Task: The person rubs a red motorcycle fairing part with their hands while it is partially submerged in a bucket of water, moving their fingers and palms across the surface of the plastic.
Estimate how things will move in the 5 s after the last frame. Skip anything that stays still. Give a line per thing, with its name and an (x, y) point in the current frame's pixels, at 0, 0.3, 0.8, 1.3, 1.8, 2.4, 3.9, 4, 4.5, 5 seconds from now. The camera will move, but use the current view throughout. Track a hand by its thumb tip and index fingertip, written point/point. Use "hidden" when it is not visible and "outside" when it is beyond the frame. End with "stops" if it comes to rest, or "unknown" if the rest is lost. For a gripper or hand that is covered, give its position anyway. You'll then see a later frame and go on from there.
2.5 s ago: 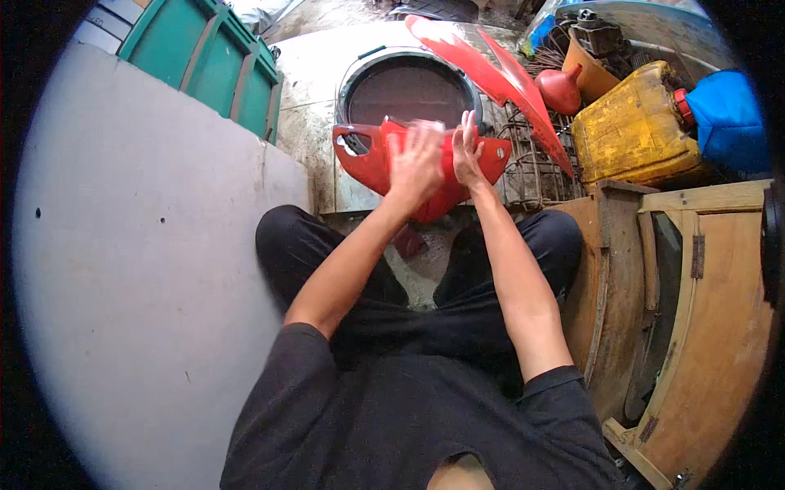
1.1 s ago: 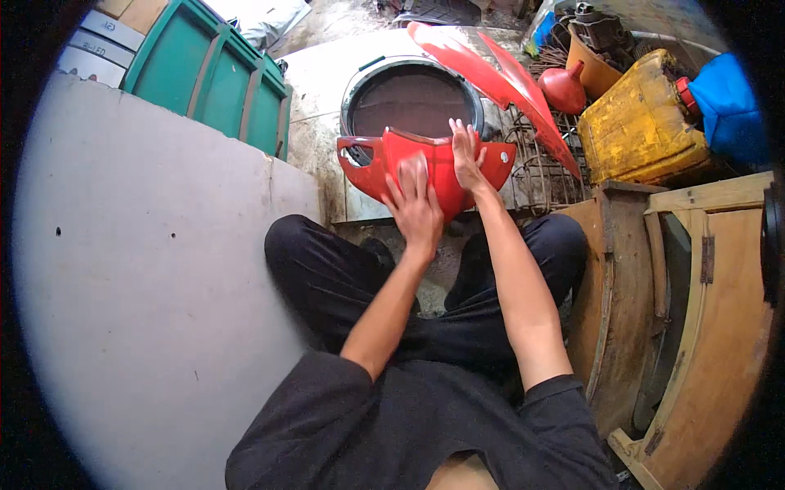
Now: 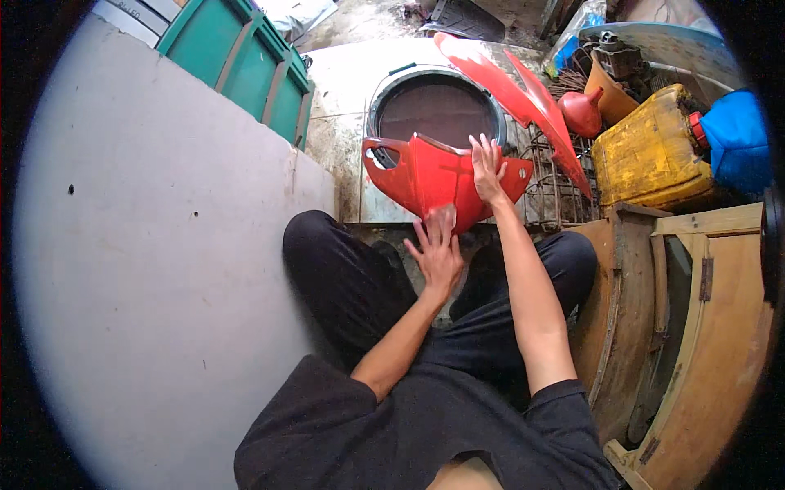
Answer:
small piece of sandpaper: (442, 218) (448, 215) (437, 137) (425, 128) (423, 132) (433, 123) (433, 193) (428, 132) (435, 158) (431, 196)
left hand: (454, 233)/(446, 208) (459, 231)/(451, 207) (454, 154)/(442, 131) (437, 139)/(422, 118) (432, 148)/(420, 125) (444, 134)/(429, 113) (451, 206)/(440, 181) (439, 148)/(428, 127) (451, 176)/(440, 152) (446, 210)/(432, 185)

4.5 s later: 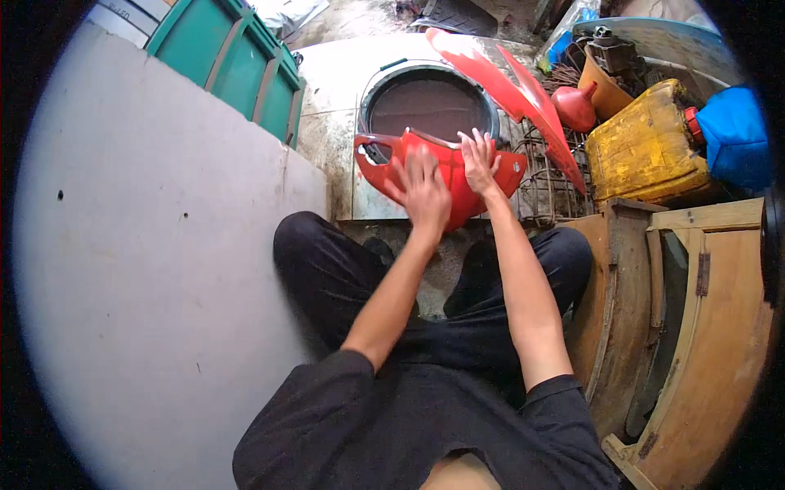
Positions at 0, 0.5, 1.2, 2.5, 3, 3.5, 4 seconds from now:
red motorcycle handlebar fairing: (444, 176) (436, 175) (429, 181) (430, 179) (442, 176) (431, 172) (441, 181)
small piece of sandpaper: (421, 156) (417, 194) (395, 153) (405, 195) (450, 162) (456, 186) (408, 108)
left hand: (437, 174)/(425, 149) (434, 207)/(419, 183) (409, 166)/(396, 144) (425, 209)/(407, 187) (456, 187)/(459, 160) (444, 212)/(460, 188) (402, 93)/(417, 112)
right hand: (461, 148)/(459, 133) (458, 148)/(455, 133) (446, 152)/(446, 137) (444, 151)/(449, 137) (465, 145)/(464, 129) stops

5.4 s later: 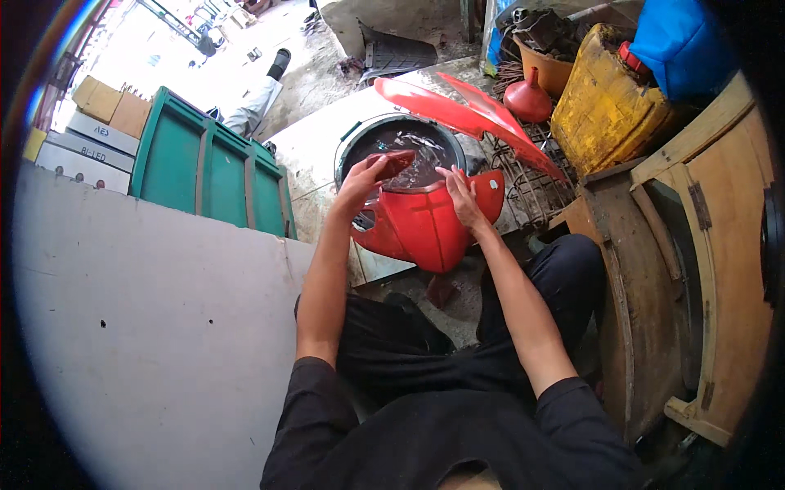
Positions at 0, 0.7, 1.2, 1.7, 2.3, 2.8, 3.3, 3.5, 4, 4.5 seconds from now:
red motorcycle handlebar fairing: (427, 224) (428, 230) (417, 222) (422, 243) (403, 226) (405, 214) stops
small piece of sandpaper: (394, 163) (440, 188) (471, 177) (492, 175) (476, 172) (411, 215) (446, 188) (442, 185) (427, 218) (418, 204)
left hand: (385, 158)/(393, 158) (435, 202)/(419, 177) (423, 180)/(405, 189) (439, 206)/(412, 208) (396, 178)/(382, 196) (389, 168)/(386, 181) (389, 206)/(375, 189) (397, 202)/(375, 186) stops
right hand: (448, 178)/(437, 169) (442, 185)/(444, 187) (471, 179)/(479, 183) (507, 179)/(505, 184) (471, 185)/(479, 189) (415, 232)/(408, 207) (440, 204)/(445, 181) (435, 205)/(440, 181) (425, 238)/(422, 213) (416, 224)/(415, 202)

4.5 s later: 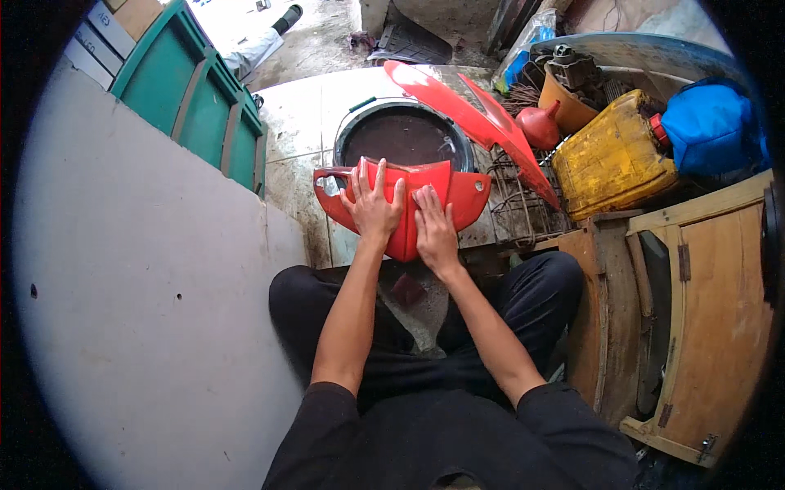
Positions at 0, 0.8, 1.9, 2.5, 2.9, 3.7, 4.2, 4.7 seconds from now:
small piece of sandpaper: (423, 195) (459, 167) (422, 187) (452, 167) (463, 179) (460, 153) stops
right hand: (418, 215)/(420, 193) (439, 178)/(440, 161) (424, 208)/(419, 187) (449, 176)/(454, 163) (454, 184)/(464, 171) (455, 166)/(464, 153) stops

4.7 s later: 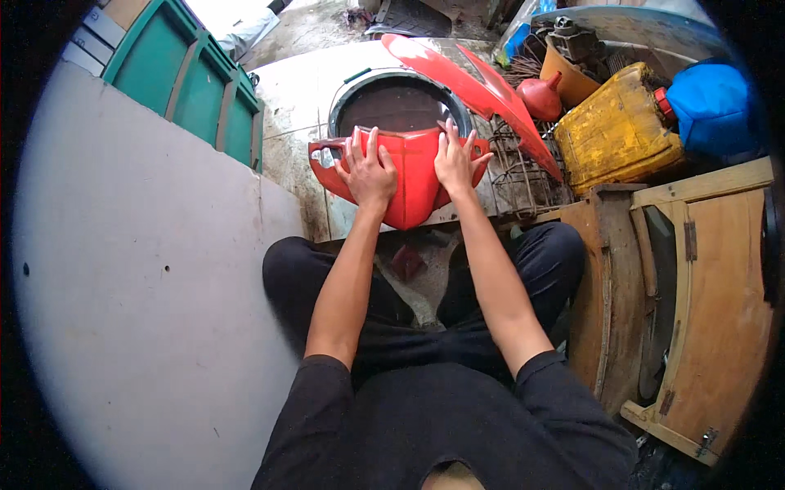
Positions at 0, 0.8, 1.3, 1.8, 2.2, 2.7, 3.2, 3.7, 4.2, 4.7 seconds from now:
small piece of sandpaper: (446, 126) (445, 167) (449, 140) (453, 143) (461, 137) (440, 143) (398, 151) (391, 138) (415, 154) (456, 160)
right hand: (440, 137)/(450, 124) (436, 175)/(447, 159) (439, 149)/(448, 134) (443, 149)/(454, 134) (451, 142)/(455, 130) (430, 159)/(434, 139) (406, 167)/(397, 151) (393, 152)/(388, 142) (415, 176)/(411, 154) (446, 177)/(449, 159)

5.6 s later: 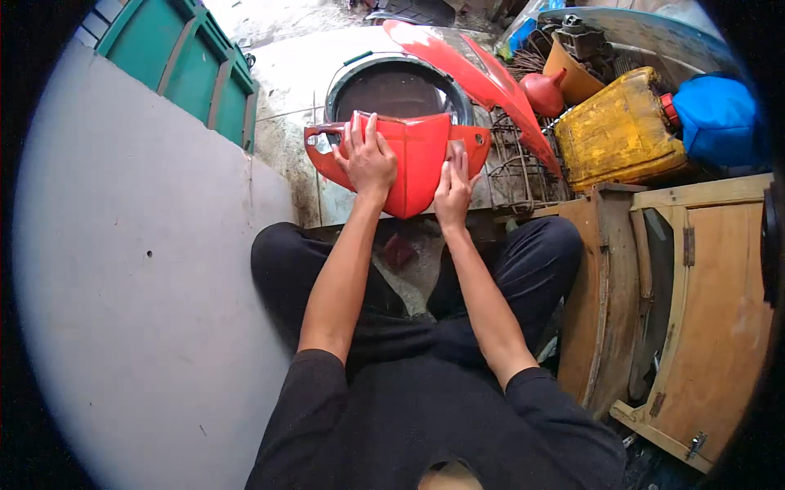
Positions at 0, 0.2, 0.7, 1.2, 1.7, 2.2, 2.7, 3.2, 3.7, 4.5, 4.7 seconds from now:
small piece of sandpaper: (456, 151) (467, 149) (441, 152) (425, 158) (424, 159) (439, 138) (418, 125) (418, 121) (440, 115) (399, 123) (409, 122)
right hand: (434, 173)/(435, 153) (455, 163)/(461, 148) (437, 172)/(439, 152) (424, 184)/(424, 161) (433, 177)/(435, 156) (434, 156)/(437, 141) (421, 144)/(419, 127) (426, 140)/(417, 126) (432, 127)/(432, 111) (405, 142)/(397, 126) (417, 136)/(414, 118)

